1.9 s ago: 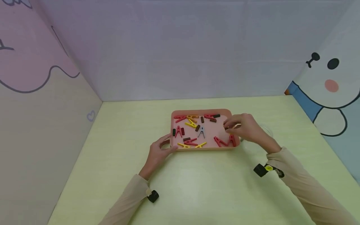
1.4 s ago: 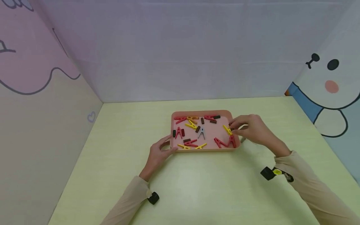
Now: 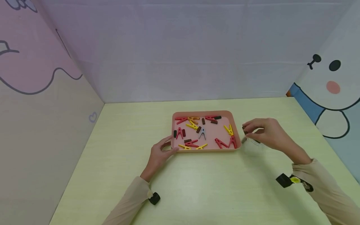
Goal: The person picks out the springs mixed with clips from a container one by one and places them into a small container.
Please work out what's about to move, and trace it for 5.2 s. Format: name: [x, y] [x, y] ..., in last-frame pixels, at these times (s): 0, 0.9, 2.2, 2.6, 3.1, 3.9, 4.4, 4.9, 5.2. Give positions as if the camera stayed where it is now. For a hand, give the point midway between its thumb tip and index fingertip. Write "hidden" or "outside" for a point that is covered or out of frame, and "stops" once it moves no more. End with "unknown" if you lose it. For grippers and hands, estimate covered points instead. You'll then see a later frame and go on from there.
small dark coil spring: [245, 131] [250, 132] [246, 146] hidden hidden hidden hidden hidden hidden
right hand: [244, 134] [250, 136] [253, 136] [251, 135] [244, 130] [232, 122] [227, 119] [224, 118] [220, 116]

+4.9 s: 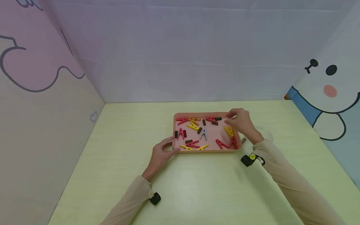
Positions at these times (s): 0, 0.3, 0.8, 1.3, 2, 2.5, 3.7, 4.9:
small black coil spring: [218, 119] [218, 119] [218, 119] hidden hidden hidden hidden [232, 119]
right hand: [225, 118] [221, 117] [219, 117] [217, 119] [218, 119] [218, 118] [221, 119] [230, 121]

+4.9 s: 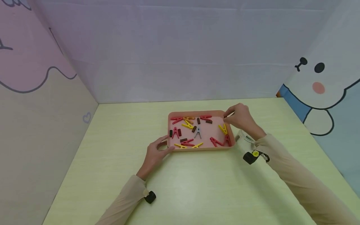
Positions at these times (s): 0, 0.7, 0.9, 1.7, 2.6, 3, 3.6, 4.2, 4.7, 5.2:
small black coil spring: [225, 117] [233, 120] [235, 122] [245, 127] [246, 132] [246, 133] [239, 143] hidden hidden hidden
right hand: [223, 119] [231, 122] [234, 123] [243, 128] [245, 132] [246, 134] [247, 134] [241, 129] [234, 123] [226, 121]

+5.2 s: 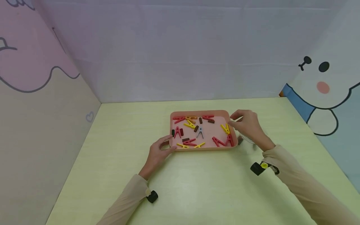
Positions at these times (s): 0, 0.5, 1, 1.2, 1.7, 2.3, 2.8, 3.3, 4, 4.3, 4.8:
small brown coil spring: [211, 121] [211, 121] [211, 121] [211, 121] hidden hidden hidden hidden hidden hidden [223, 121]
right hand: [228, 120] [220, 121] [216, 121] [214, 121] [210, 122] [209, 119] [210, 120] [213, 121] [213, 121] [213, 120] [220, 120]

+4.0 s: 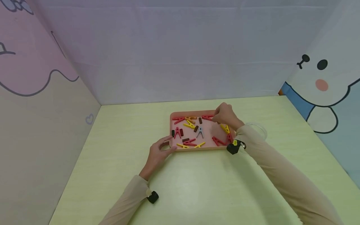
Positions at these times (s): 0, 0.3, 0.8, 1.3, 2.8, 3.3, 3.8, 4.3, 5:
small brown coil spring: hidden hidden [222, 121] [229, 120] [248, 130] [249, 134] [242, 145] hidden hidden
right hand: [213, 121] [213, 119] [219, 120] [227, 122] [246, 130] [248, 135] [249, 136] [245, 133] [228, 126]

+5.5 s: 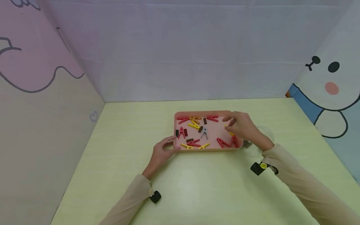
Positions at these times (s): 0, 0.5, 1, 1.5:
right hand: [223, 125] [213, 123] [210, 119] [205, 119]

